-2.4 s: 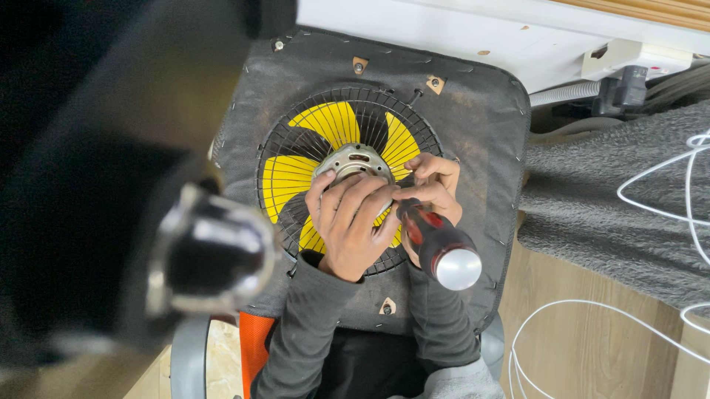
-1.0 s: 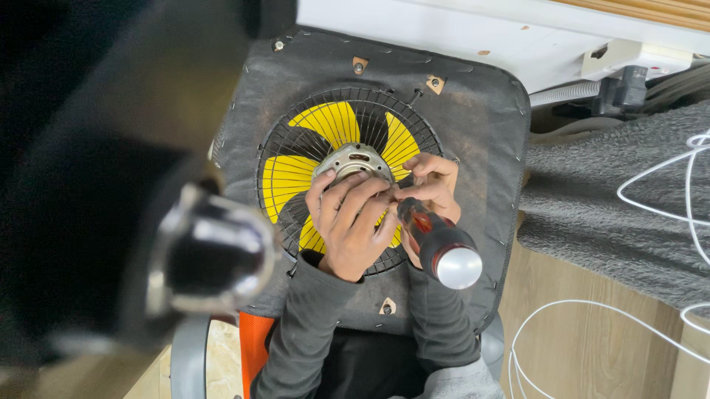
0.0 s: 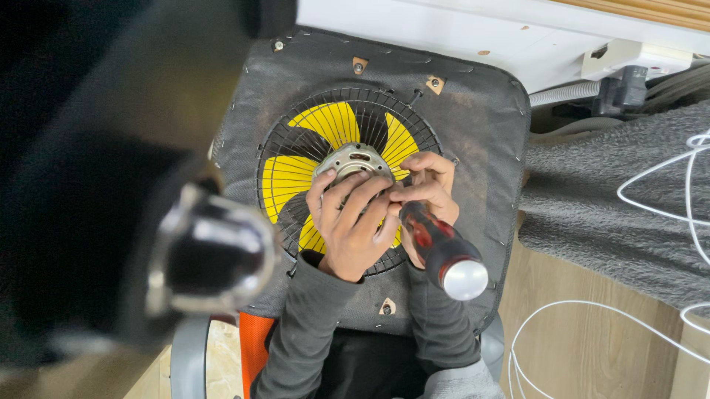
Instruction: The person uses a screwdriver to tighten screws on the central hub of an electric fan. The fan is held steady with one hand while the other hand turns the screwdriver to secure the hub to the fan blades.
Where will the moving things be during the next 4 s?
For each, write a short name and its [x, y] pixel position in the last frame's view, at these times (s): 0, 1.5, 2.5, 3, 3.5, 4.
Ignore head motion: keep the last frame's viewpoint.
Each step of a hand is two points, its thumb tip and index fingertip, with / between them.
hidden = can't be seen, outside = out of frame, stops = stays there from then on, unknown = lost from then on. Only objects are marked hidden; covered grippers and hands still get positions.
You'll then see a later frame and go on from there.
red and black screwdriver: [427, 232] [505, 147] [510, 132] [509, 139] [503, 136] [500, 132]
caged fan with yellow and black blades: [349, 181] [351, 182] [351, 174] [361, 188] stops
left hand: [395, 198]/[389, 194] [342, 192]/[343, 167] [294, 195]/[300, 178] [318, 189]/[321, 167] [302, 187]/[310, 170] [292, 179]/[274, 150]
right hand: [383, 209]/[392, 197] [476, 183]/[460, 187] [484, 166]/[467, 169] [495, 170]/[477, 179] [488, 171]/[470, 176] [485, 166]/[470, 174]

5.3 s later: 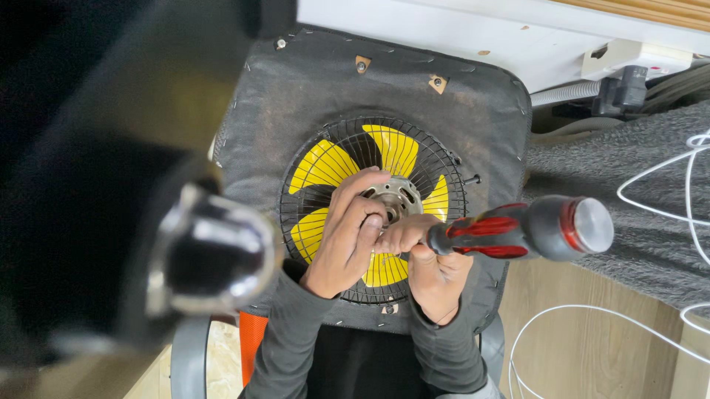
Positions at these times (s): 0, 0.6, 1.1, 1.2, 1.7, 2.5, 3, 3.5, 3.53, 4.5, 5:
red and black screwdriver: [477, 236] [442, 271] [490, 245] [479, 249] [487, 248] [441, 288] [402, 286] [421, 283] [412, 283] [447, 288] [428, 286]
left hand: [374, 218]/[380, 215] [369, 247]/[375, 232] [358, 230]/[375, 219] [360, 229]/[374, 219] [360, 229]/[374, 219] [390, 252]/[386, 241] [386, 251]/[379, 245] [387, 253]/[380, 243] [386, 252]/[380, 243] [399, 259]/[384, 246] [385, 247]/[385, 248]
right hand: [420, 250]/[403, 244] [389, 253]/[388, 242] [419, 248]/[404, 242] [407, 243]/[399, 240] [417, 251]/[405, 247] [380, 263]/[395, 251] [376, 262]/[389, 245] [379, 261]/[389, 245] [379, 264]/[389, 246] [388, 264]/[400, 249] [379, 268]/[385, 252]

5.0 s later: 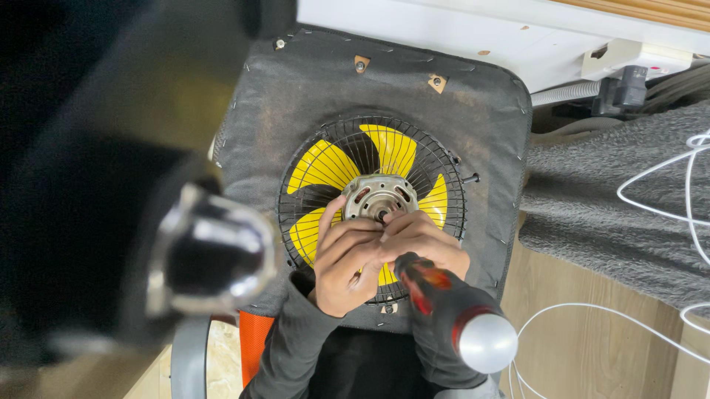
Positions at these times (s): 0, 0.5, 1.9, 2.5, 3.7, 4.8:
red and black screwdriver: [427, 286] [451, 276] [421, 292] [438, 289] [398, 290] [439, 282]
right hand: [378, 268]/[384, 252] [391, 264]/[392, 251] [380, 269]/[386, 251] [377, 269]/[391, 249] [384, 255]/[386, 249] [391, 272]/[387, 255]

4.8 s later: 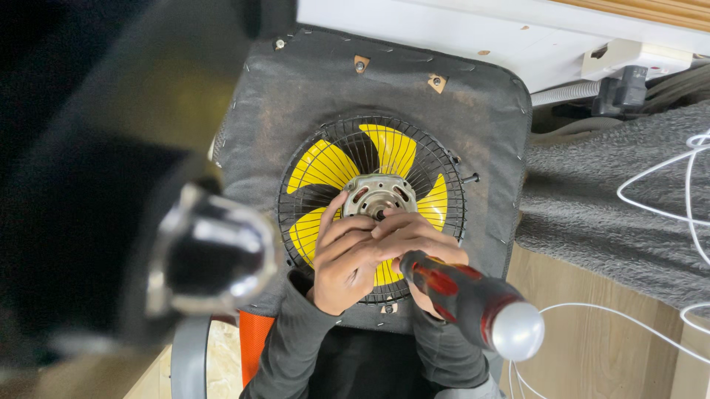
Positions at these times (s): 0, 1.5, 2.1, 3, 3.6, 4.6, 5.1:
red and black screwdriver: [439, 283] [496, 234] [499, 231] [456, 222] [489, 217] [484, 228] [489, 226]
left hand: [384, 246]/[387, 245] [407, 244]/[407, 217] [412, 217]/[420, 211] [418, 220]/[416, 206] [417, 218]/[416, 207] [414, 217]/[413, 211] [409, 220]/[415, 210]
right hand: [391, 272]/[387, 255] [435, 217]/[429, 219] [426, 225]/[427, 214] [423, 214]/[423, 207] [425, 214]/[421, 211] [417, 218]/[421, 210] [423, 218]/[418, 210]

